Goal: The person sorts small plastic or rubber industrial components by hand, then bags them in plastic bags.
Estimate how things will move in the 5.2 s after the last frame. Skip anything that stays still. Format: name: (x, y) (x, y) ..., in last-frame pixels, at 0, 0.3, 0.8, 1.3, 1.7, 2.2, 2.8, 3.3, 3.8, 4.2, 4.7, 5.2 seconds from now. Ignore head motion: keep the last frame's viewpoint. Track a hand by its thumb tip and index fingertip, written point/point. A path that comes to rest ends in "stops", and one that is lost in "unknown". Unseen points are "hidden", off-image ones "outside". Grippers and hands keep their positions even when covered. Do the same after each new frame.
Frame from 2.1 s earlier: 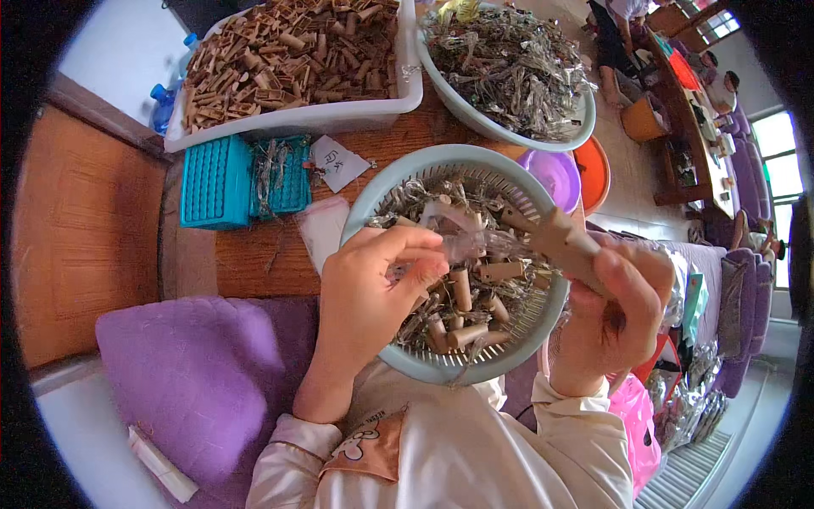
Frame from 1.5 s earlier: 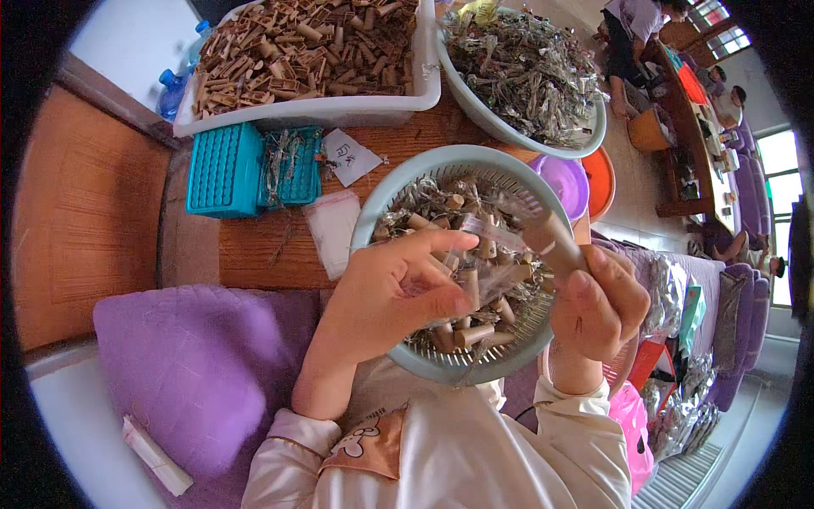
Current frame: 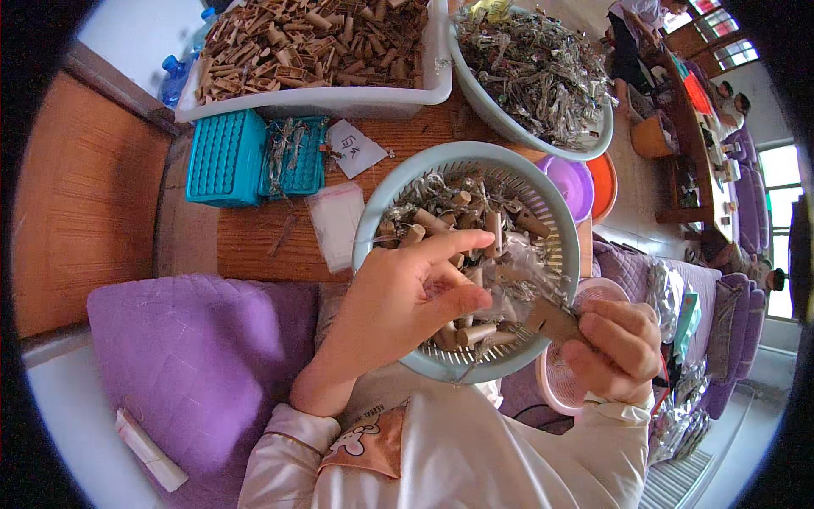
brown cardboard tube with metal fitting: (557, 323) (565, 323) (561, 281) (566, 268) (581, 298) (563, 300) (547, 272) (537, 261) (529, 259) (492, 262) (464, 267) (489, 282)
small clear plastic bag: (511, 282) (505, 308) (497, 302) (511, 283) (508, 294) (506, 288) (481, 286) (474, 269) (481, 265) (465, 269) (463, 270) (494, 267)
left hand: (486, 302)/(478, 243) (495, 315)/(491, 259) (505, 318)/(505, 262) (500, 297)/(498, 248) (494, 301)/(492, 249) (496, 303)/(495, 243) (498, 315)/(493, 246) (498, 299)/(491, 228) (496, 298)/(482, 230) (498, 300)/(487, 222) (479, 287)/(450, 207) (447, 268)/(421, 205)
right hand: (568, 333)/(565, 343) (581, 327)/(588, 307) (581, 282)/(573, 261) (580, 284)/(596, 257) (579, 318)/(603, 310) (567, 314)/(587, 297) (569, 267)/(564, 249) (555, 257)/(548, 241) (556, 264)/(552, 232) (509, 270)/(516, 240) (494, 269)/(474, 235) (516, 262)/(489, 249)

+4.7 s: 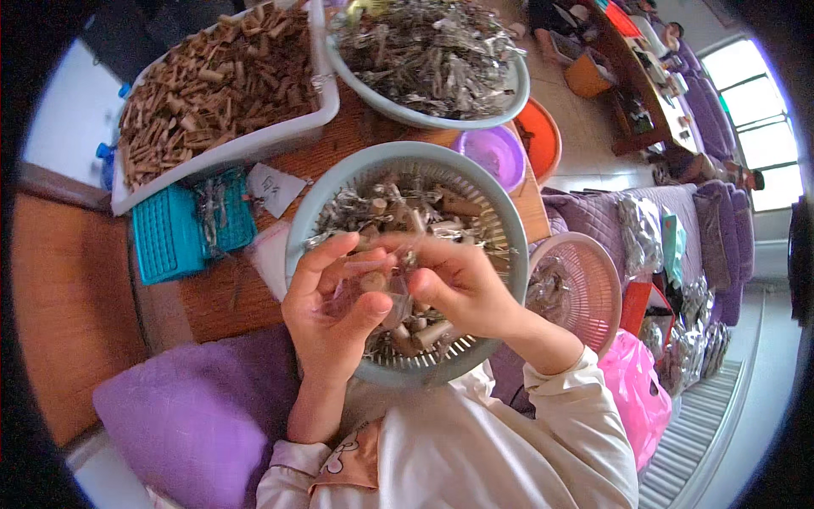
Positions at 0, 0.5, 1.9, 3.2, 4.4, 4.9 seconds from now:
brown cardboard tube with metal fitting: (374, 284) (413, 287) hidden (402, 319) hidden hidden
small clear plastic bag: (374, 286) (411, 272) (371, 280) (422, 323) hidden hidden
left hand: (390, 301)/(344, 230) (351, 292)/(319, 236) (360, 284)/(367, 279) (373, 275)/(369, 263) unknown
right hand: (406, 276)/(382, 246) (433, 260)/(408, 253) (390, 322)/(384, 280) (456, 256)/(427, 275) (717, 302)/(731, 298) (718, 301)/(734, 301)

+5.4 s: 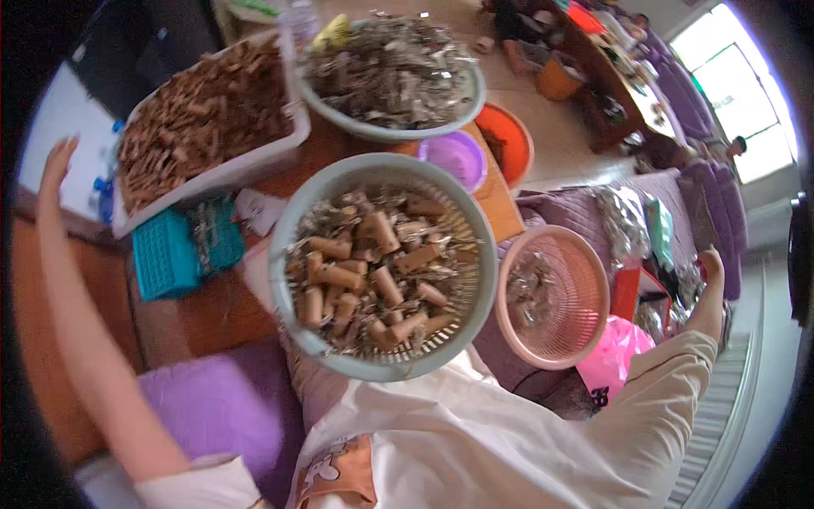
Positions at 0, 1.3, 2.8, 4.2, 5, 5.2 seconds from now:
brown cardboard tube with metal fitting: hidden (474, 215) (763, 298) (370, 236) (434, 202) (441, 202)
small clear plastic bag: hidden hidden (249, 250) (383, 291) (357, 242) (354, 249)
left hand: (77, 137)/(67, 139) (297, 276)/(289, 274) (244, 269)/(243, 255) (382, 280)/(371, 275) (338, 242)/(339, 242) (341, 235)/(341, 235)
right hand: (701, 249)/(701, 244) (459, 225)/(450, 199) (771, 297)/(766, 293) (377, 241)/(366, 214) (436, 217)/(429, 191) (448, 213)/(438, 187)

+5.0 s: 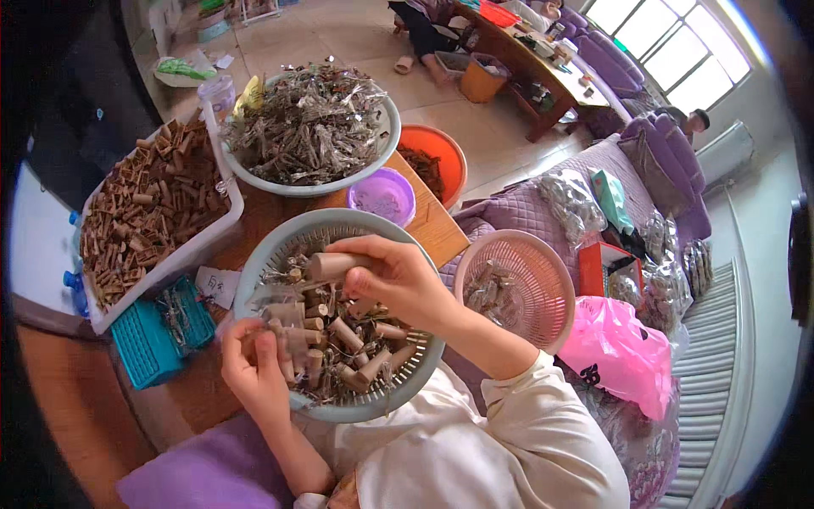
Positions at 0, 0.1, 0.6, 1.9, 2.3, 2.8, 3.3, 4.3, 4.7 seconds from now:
brown cardboard tube with metal fitting: (336, 265) (342, 264) (358, 254) (383, 305) (382, 292) (401, 271) (381, 302) (361, 334) (340, 337)
small clear plastic bag: (280, 324) (280, 332) (283, 296) (365, 298) (363, 329) (364, 312) (369, 309) (375, 353) (345, 323)
left hand: (262, 332)/(264, 330) (262, 323)/(263, 322) (289, 314)/(279, 298) (359, 324)/(341, 297) (354, 338)/(340, 309) (355, 339)/(333, 309) (362, 331)/(346, 302) (381, 352)/(350, 312) (354, 348)/(312, 305)
right hand: (342, 280)/(328, 254) (351, 273)/(335, 248) (375, 266)/(358, 238) (408, 307)/(399, 284) (407, 298)/(400, 276) (418, 287)/(412, 259) (407, 296)/(399, 273) (377, 342)/(372, 327) (362, 335)/(340, 309)

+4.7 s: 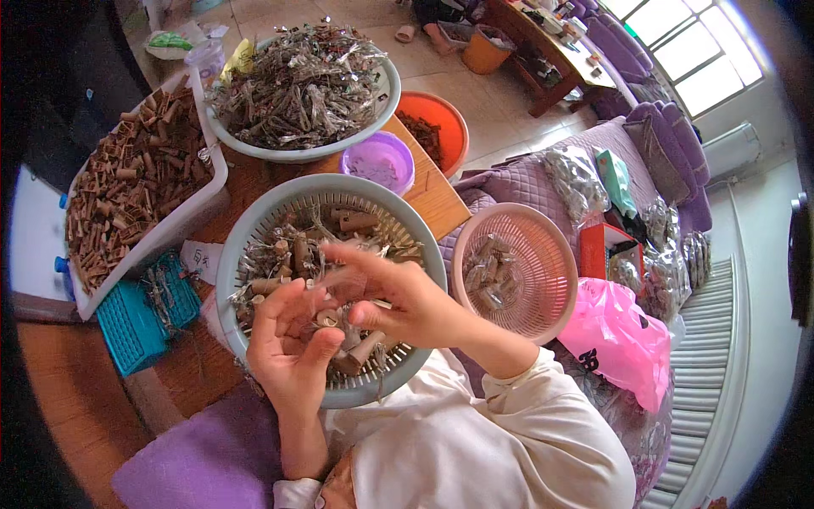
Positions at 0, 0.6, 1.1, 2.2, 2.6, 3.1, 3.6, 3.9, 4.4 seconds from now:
brown cardboard tube with metal fitting: (328, 319) (336, 309) hidden hidden hidden (327, 303) (341, 336) (340, 336) hidden
small clear plastic bag: (333, 303) (331, 300) (310, 300) (321, 293) (323, 276) (325, 302) (338, 326) (354, 331) hidden
left hand: (343, 331)/(297, 282) (342, 316)/(319, 304) (323, 320)/(297, 307) (319, 303)/(317, 279) (310, 294)/(310, 277) (194, 318)/(202, 306) (301, 295)/(303, 296) (306, 313)/(301, 308) (194, 362)/(192, 357)
right hand: (353, 317)/(328, 287) (340, 301)/(323, 280) (327, 298)/(311, 282) (332, 293)/(319, 283) (341, 307)/(323, 280) (335, 291)/(313, 280) (334, 288)/(301, 290) (348, 269)/(323, 281) (515, 224)/(518, 217)

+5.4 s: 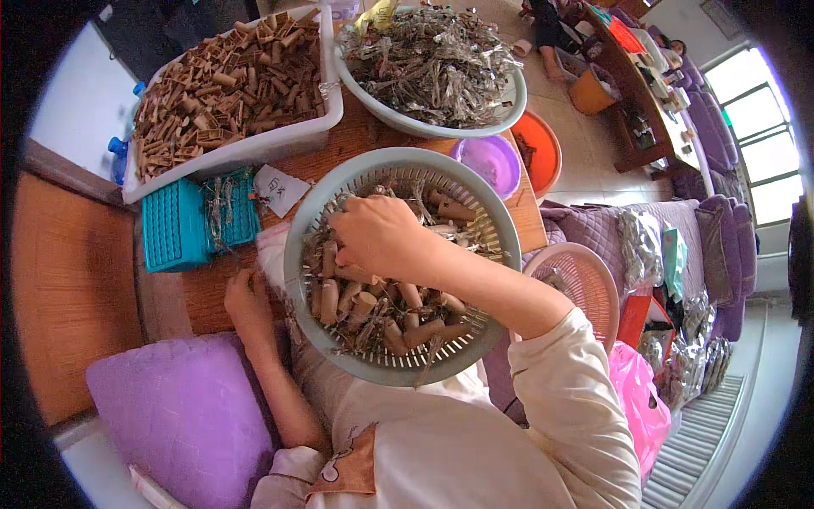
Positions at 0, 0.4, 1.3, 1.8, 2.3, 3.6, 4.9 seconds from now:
brown cardboard tube with metal fitting: hidden (354, 242) (475, 205) (411, 221) (489, 207) (473, 229) (399, 271)
small clear plastic bag: (267, 261) (259, 259) (421, 272) (398, 256) (394, 246) (407, 263) (385, 281)
left hand: (256, 274)/(251, 272) (250, 278)/(249, 274) (406, 307)/(394, 242) (386, 274)/(381, 267) (376, 268)/(362, 239) (389, 294)/(379, 256) (407, 295)/(391, 252)
right hand: (347, 254)/(356, 234) (393, 237)/(381, 218) (486, 227)/(435, 215) (427, 229)/(409, 197) (500, 218)/(498, 183) (488, 242)/(489, 208) (404, 283)/(408, 250)

